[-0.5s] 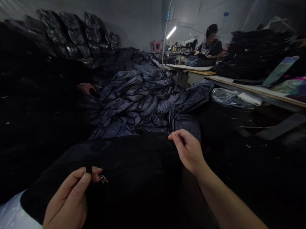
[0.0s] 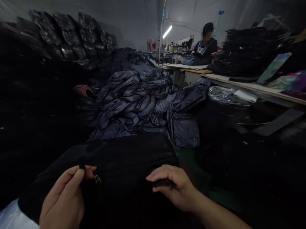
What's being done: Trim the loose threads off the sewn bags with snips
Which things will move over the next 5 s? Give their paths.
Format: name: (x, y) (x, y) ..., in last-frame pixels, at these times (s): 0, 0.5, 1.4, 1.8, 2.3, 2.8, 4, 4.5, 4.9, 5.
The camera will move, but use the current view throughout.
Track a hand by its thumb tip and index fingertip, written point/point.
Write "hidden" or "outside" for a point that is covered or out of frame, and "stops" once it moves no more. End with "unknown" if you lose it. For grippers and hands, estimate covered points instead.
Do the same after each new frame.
black backpack: (115, 181) (118, 182) (115, 191) (116, 196) (119, 200) (138, 195) (150, 167) (142, 176) (136, 179) (136, 180)
black thread snips: (162, 183) (165, 197) (165, 199) (159, 207) (157, 210) (164, 221) hidden (180, 117) (171, 179) (170, 182)
left hand: (86, 170)/(87, 169) (98, 164)/(98, 162) (112, 195)/(112, 196) (119, 201)/(117, 213) (121, 173)/(126, 170) (164, 166)/(161, 158) (114, 106)/(109, 97) (106, 110)/(105, 102) (104, 110)/(102, 103) (102, 110)/(101, 103)
right hand: (155, 187)/(152, 179) (161, 210)/(156, 199) (159, 207)/(156, 192) (153, 214)/(156, 210) (156, 216)/(154, 210) outside/(161, 218) (165, 107)/(166, 108) (168, 122)/(174, 112) (162, 183)/(166, 176) (163, 187)/(167, 186)

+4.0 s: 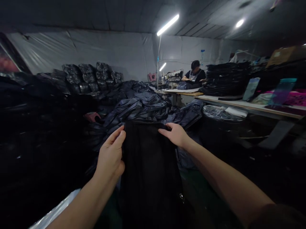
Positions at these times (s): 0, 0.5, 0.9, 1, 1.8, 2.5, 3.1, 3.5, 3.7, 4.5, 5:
black backpack: (151, 175) (146, 185) (141, 190) (141, 191) (155, 192) (165, 190) (153, 194) (155, 193) (157, 197) (156, 201) (147, 187)
black thread snips: hidden (172, 136) (171, 192) (170, 195) (181, 177) (202, 172) (187, 185) (183, 170) (185, 165) (185, 162) (177, 187)
left hand: (127, 132)/(124, 127) (122, 135)/(120, 130) (119, 135)/(118, 130) (118, 135)/(117, 130) (137, 164)/(136, 158) (140, 161)/(147, 163) (136, 160)/(135, 166) (128, 187)/(133, 186) (132, 185)/(135, 183) (132, 167)/(133, 166) (123, 156)/(125, 156)
right hand: (160, 130)/(161, 130) (163, 141)/(168, 132) (163, 196)/(167, 190) (164, 199)/(169, 200) (171, 169)/(177, 181) (193, 163)/(200, 176) (178, 175)/(184, 191) (180, 159)/(181, 171) (185, 155)/(180, 163) (176, 162)/(177, 157) (171, 194)/(169, 180)

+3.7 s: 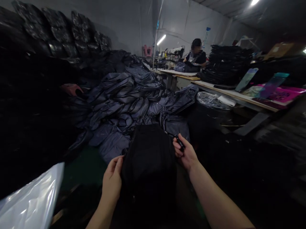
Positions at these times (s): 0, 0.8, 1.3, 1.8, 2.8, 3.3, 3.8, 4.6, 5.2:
black backpack: (149, 170) (147, 174) (138, 162) (146, 160) (148, 165) (151, 162) (153, 162) (151, 160) (141, 152)
black thread snips: (180, 142) (180, 140) (168, 162) (178, 152) (182, 171) (181, 156) (182, 156) (175, 139) (167, 149)
left hand: (123, 159)/(125, 158) (122, 143)/(124, 142) (112, 132)/(114, 132) (116, 131)/(116, 129) (124, 121)/(125, 121) (130, 182)/(133, 205) (134, 159)/(135, 167) (127, 166)/(123, 175) unknown
right hand: (180, 134)/(175, 141) (172, 140)/(172, 136) (163, 168)/(161, 156) (167, 152)/(165, 145) (173, 174)/(166, 163) (172, 152)/(169, 148) (174, 152)/(169, 147) (167, 139)/(172, 144) (162, 151)/(163, 148)

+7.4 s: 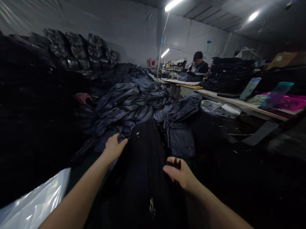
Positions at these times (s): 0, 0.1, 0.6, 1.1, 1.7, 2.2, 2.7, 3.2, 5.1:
black backpack: (146, 178) (151, 177) (156, 176) (160, 174) (168, 157) (151, 178) (157, 189) (156, 181) (155, 178)
black thread snips: (175, 165) (177, 161) (182, 164) (190, 159) (177, 178) (167, 192) (155, 227) hidden (227, 165)
left hand: (129, 140)/(125, 138) (137, 151)/(135, 150) (142, 152)/(140, 161) (147, 148)/(148, 149) (154, 166)/(159, 155) (146, 190)/(148, 193) (133, 160)/(124, 161) (134, 143)/(129, 149) unknown
right hand: (163, 167)/(173, 175) (165, 155)/(172, 167) (177, 150)/(177, 161) (181, 163)/(182, 154) (154, 216)/(148, 209) (168, 190)/(161, 183) outside/(157, 225) (155, 215)/(154, 215) (212, 159)/(215, 160)

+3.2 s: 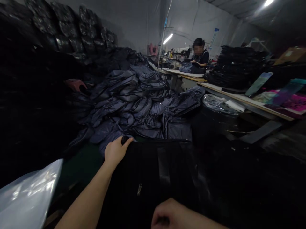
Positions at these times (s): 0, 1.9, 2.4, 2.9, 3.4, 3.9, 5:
black backpack: (155, 184) (154, 181) (143, 187) (134, 193) (134, 194) (137, 193) (142, 183)
black thread snips: hidden (239, 171) (180, 195) (166, 159) (153, 158) (155, 158) (116, 159)
right hand: (154, 226)/(153, 225) (221, 163)/(223, 164) (172, 198)/(169, 186) (159, 166)/(156, 150) (149, 164)/(148, 150) (151, 164)/(150, 151) (113, 160)/(110, 158)

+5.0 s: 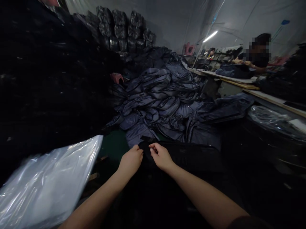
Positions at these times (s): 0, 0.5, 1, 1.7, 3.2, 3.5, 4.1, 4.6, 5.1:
black backpack: (177, 181) (180, 184) (177, 183) (177, 182) (177, 185) (179, 184) (178, 184) (179, 186) (179, 189)
black thread snips: (154, 150) (160, 150) (151, 151) (150, 152) (153, 145) (153, 145) (147, 160) (155, 143) (173, 170)
left hand: (142, 154)/(144, 154) (141, 152)/(143, 153) (139, 145)/(139, 147) (144, 151)/(144, 152) (140, 160)/(142, 163) (140, 158)/(142, 159) (140, 158)/(141, 158) (127, 163)/(128, 157) (127, 178)/(126, 170)
right hand: (152, 150)/(149, 147) (154, 149)/(156, 142) (150, 153)/(152, 151) (150, 155)/(152, 154) (150, 146)/(152, 145) (150, 147)/(152, 146) (146, 161)/(146, 160) (152, 143)/(153, 143) (166, 178)/(163, 166)

